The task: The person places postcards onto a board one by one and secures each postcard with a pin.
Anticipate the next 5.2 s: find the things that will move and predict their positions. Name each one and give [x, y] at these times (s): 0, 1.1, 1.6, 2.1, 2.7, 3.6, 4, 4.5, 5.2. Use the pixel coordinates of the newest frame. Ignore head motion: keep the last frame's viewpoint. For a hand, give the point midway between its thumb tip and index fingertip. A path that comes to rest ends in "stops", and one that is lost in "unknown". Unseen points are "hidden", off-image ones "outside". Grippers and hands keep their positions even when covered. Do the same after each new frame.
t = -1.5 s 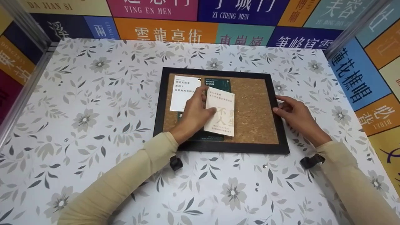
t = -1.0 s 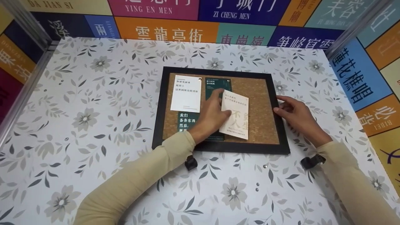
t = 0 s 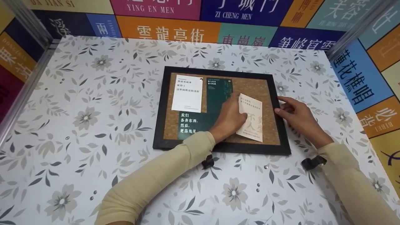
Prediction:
left hand: [246, 100] [248, 112] [251, 110] [248, 118] [245, 123] stops
right hand: [280, 100] [280, 100] [280, 100] [280, 100] [280, 100] [282, 105] [284, 110] [284, 116] [286, 126]

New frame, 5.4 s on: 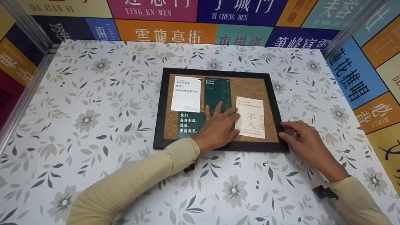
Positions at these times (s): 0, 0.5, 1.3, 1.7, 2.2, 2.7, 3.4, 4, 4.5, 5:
right hand: [284, 126] [285, 131] [278, 145] [276, 150] [271, 159] [271, 164] [270, 165] [270, 164] [267, 162] [267, 161]

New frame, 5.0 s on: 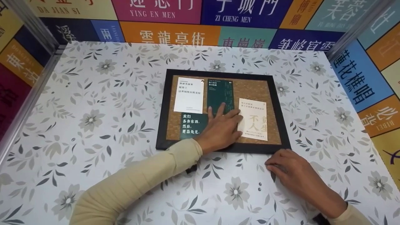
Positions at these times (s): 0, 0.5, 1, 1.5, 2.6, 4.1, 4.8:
small metal pushpin: [266, 165] [267, 162] [270, 148] [270, 134] [269, 122] [265, 106] [264, 104]
right hand: [269, 163] [271, 160] [274, 146] [274, 131] [274, 118] [271, 103] [268, 100]

